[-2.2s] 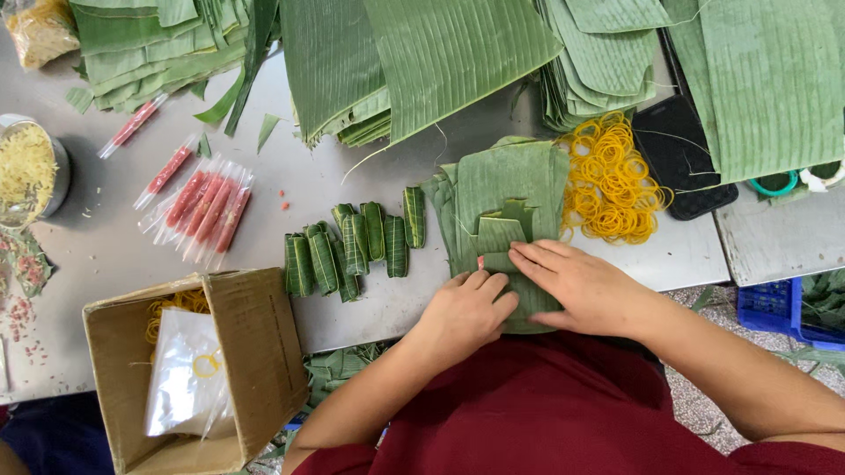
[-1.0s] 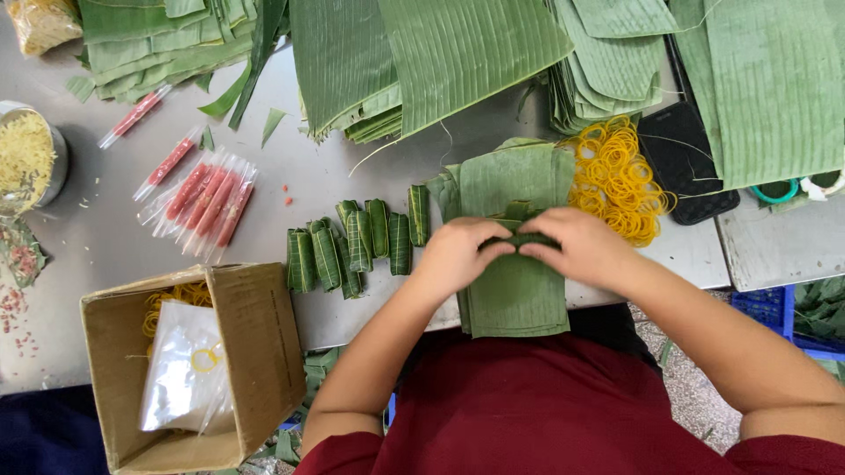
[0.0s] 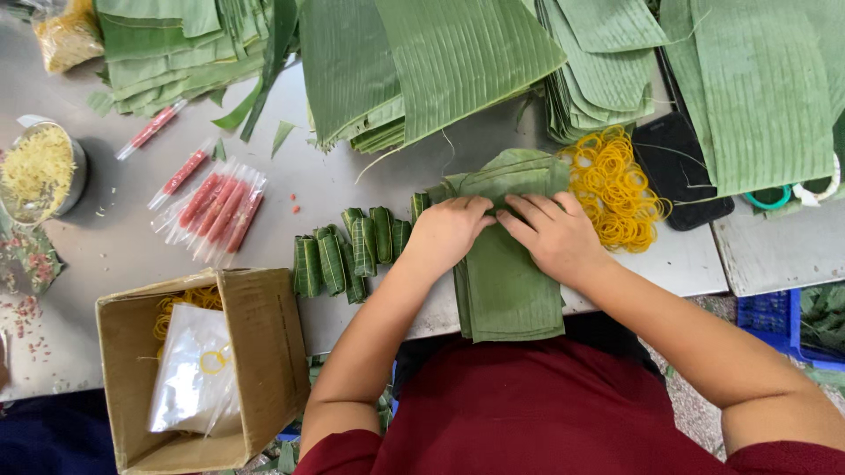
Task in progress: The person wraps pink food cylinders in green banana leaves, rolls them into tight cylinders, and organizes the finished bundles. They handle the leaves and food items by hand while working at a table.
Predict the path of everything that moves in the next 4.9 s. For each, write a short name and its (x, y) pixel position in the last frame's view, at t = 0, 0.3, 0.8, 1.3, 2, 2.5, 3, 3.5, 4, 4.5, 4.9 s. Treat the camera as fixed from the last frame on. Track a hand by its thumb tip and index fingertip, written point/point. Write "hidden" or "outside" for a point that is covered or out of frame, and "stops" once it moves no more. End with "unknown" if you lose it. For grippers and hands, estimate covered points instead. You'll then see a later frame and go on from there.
banana leaf roll: (496, 207) (502, 189) (499, 257) (524, 277) (518, 283) (544, 289) (539, 280) (517, 263) (529, 276) (473, 234) (499, 282)
yellow rubber band: hidden hidden hidden hidden hidden hidden hidden hidden (534, 236) (488, 269) (520, 247)
left hand: (490, 223)/(485, 206) (490, 206)/(488, 174) (496, 271)/(503, 234) (511, 334)/(505, 216) (498, 285)/(540, 258) (529, 331)/(534, 248) (539, 311)/(524, 240) (526, 305)/(497, 222) (522, 314)/(515, 228) (463, 252)/(480, 201) (525, 307)/(468, 261)
right hand: (519, 233)/(503, 211) (507, 205)/(504, 175) (520, 289)/(531, 223) (537, 322)/(522, 254) (521, 293)/(513, 276) (543, 249)/(528, 243) (542, 244)/(521, 241) (586, 164)/(589, 161) (551, 240)/(542, 253) (512, 314)/(516, 299) (528, 261)/(504, 222)

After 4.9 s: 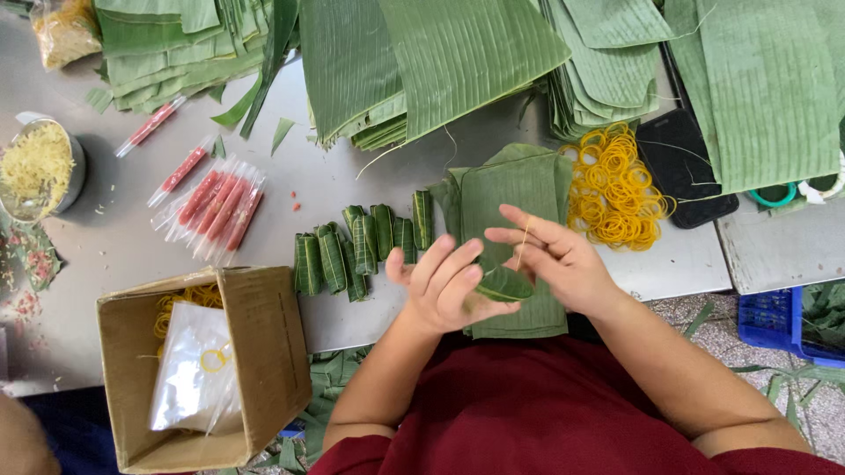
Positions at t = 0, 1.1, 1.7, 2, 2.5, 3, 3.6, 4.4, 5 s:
banana leaf roll: (502, 281) (385, 251) stops
large banana leaf sheet: (467, 55) (466, 57) (417, 168) (435, 74) (405, 207) (321, 207) (553, 253) (493, 305) (505, 298)
pointed banana leaf strip: hidden hidden hidden hidden hidden (721, 151) (105, 332) stops
left hand: (528, 306)/(471, 260) (390, 294)/(373, 228) (405, 188)/(415, 173) (303, 185)/(324, 162) (343, 203)/(367, 181) (297, 202)/(306, 180) (516, 289)/(526, 271) (463, 244)/(502, 245) (510, 309)/(491, 294)
right hand: (531, 259)/(507, 220) (472, 106)/(461, 125) (487, 227)/(475, 230) (589, 207)/(590, 247) (488, 265)/(476, 279) (679, 118)/(670, 122) (539, 244)/(533, 222) (518, 343)/(489, 316) (541, 277)/(532, 259)

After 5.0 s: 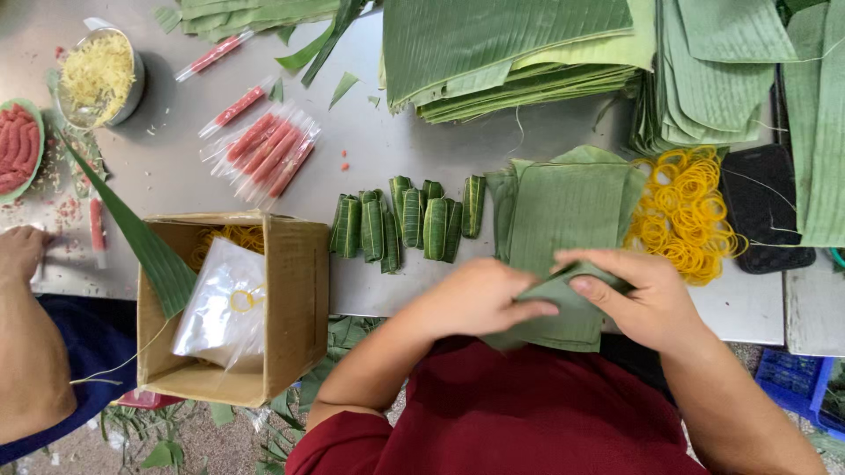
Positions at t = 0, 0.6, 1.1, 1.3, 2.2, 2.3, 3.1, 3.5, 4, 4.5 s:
large banana leaf sheet: (554, 297) (540, 240) (545, 242) (545, 242) (545, 242) (545, 242) (555, 236) (557, 226) (558, 212) (555, 199)
bunch of plastic-wrapped pink cylinders: (268, 152) (248, 166) (372, 138) (397, 150) (391, 138) stops
plastic-wrapped pink cylinder: hidden hidden hidden hidden (498, 253) (518, 253) (548, 268) hidden hidden hidden
left hand: (545, 309)/(525, 290) (293, 145)/(263, 117) (389, 154)/(390, 147) (376, 153)/(387, 129) (508, 259)/(511, 238) (509, 251)/(522, 243) (539, 293)/(548, 267) (540, 270)/(540, 248) (537, 241)/(535, 226) (517, 321)/(539, 290)
right hand: (583, 282)/(576, 263) (538, 297)/(525, 283) (536, 298)/(523, 282) (538, 299)/(522, 282) (548, 279)/(538, 247) (560, 273)/(545, 262) (566, 296)/(560, 270) (564, 270)/(563, 249) (556, 244)/(554, 221) (556, 229)/(554, 203)

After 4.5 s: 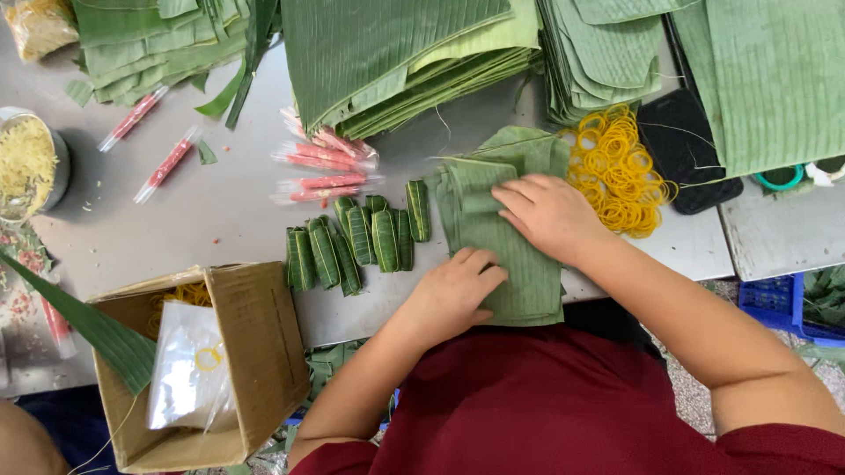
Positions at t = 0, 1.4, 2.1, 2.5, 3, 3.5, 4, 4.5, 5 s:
banana leaf roll: (515, 264) (506, 227) (498, 192) (493, 182) (491, 234) (468, 222) (486, 265) (519, 280) (517, 304)
left hand: (485, 318)/(498, 283) (501, 235)/(495, 221) (493, 202)/(491, 178) (492, 206)/(479, 176) (501, 238)/(498, 212) (430, 209)/(450, 201) (497, 268)/(489, 213) (504, 327)/(497, 229) (507, 302)/(533, 251)
right hand: (505, 220)/(497, 195) (517, 240)/(514, 224) (511, 213)/(505, 187) (510, 207)/(499, 178) (513, 244)/(508, 201) (578, 229)/(575, 217) (498, 324)/(478, 274) (530, 319)/(513, 254) (505, 314)/(496, 286)

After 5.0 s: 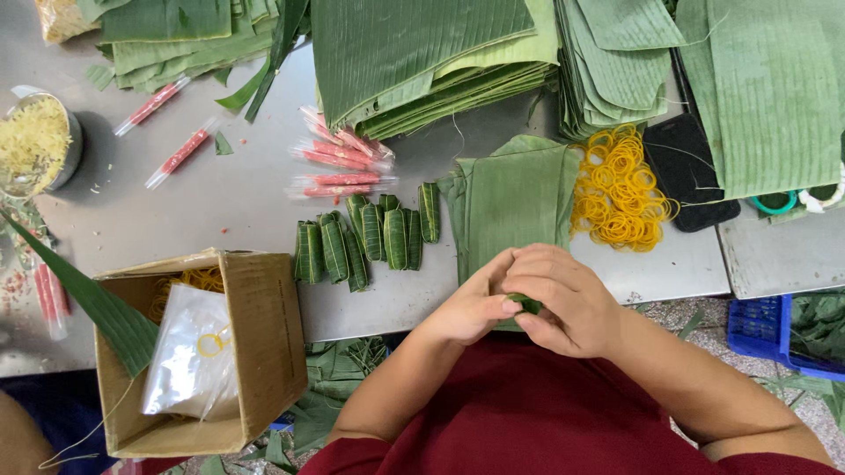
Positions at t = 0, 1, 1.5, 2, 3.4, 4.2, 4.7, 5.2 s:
banana leaf roll: (523, 303) (545, 298) (532, 290) (510, 275) (507, 266) (320, 278) hidden hidden
yellow rubber band: hidden hidden hidden (532, 243) (491, 264) hidden hidden hidden
left hand: (513, 302)/(536, 255) (529, 326)/(545, 257) (537, 335)/(526, 246) (495, 326)/(525, 239) (527, 307)/(475, 223) (349, 288)/(320, 254) (352, 230)/(297, 218) (393, 271)/(302, 235)
right hand: (513, 312)/(506, 283) (553, 271)/(539, 262) (609, 200)/(616, 198) (549, 265)/(538, 263) (523, 306)/(498, 273) (413, 230)/(412, 187) (379, 232)/(404, 176) (403, 294)/(382, 202)

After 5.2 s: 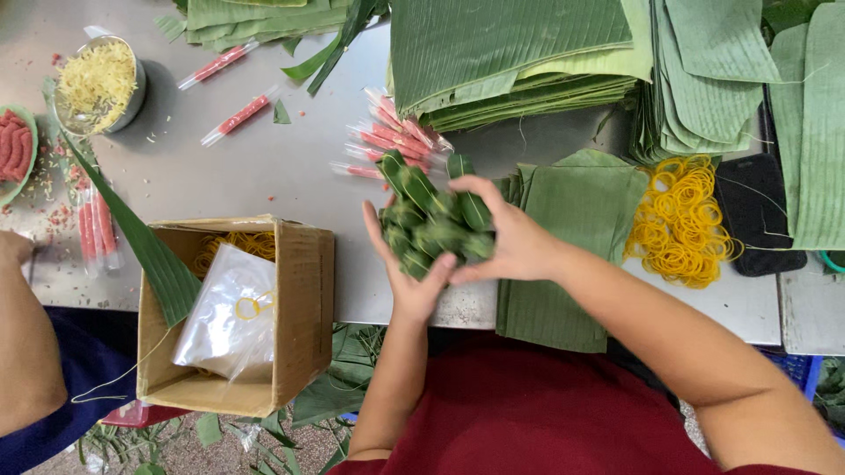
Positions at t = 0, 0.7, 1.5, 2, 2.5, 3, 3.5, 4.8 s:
bunch of green leaf rolls: (436, 224) (478, 239) (554, 253) (582, 260) (541, 232) (576, 248) (536, 290) (394, 337)
left hand: (454, 258)/(368, 206) (503, 289)/(407, 196) (559, 322)/(513, 189) (587, 319)/(541, 200) (557, 246)/(471, 191) (580, 324)/(529, 190) (534, 308)/(502, 238) (438, 349)/(356, 335)
right hand: (460, 282)/(457, 186) (492, 290)/(499, 186) (563, 313)/(567, 190) (578, 319)/(581, 198) (540, 286)/(551, 173) (572, 315)/(602, 189) (541, 325)/(519, 231) (698, 215)/(705, 212)

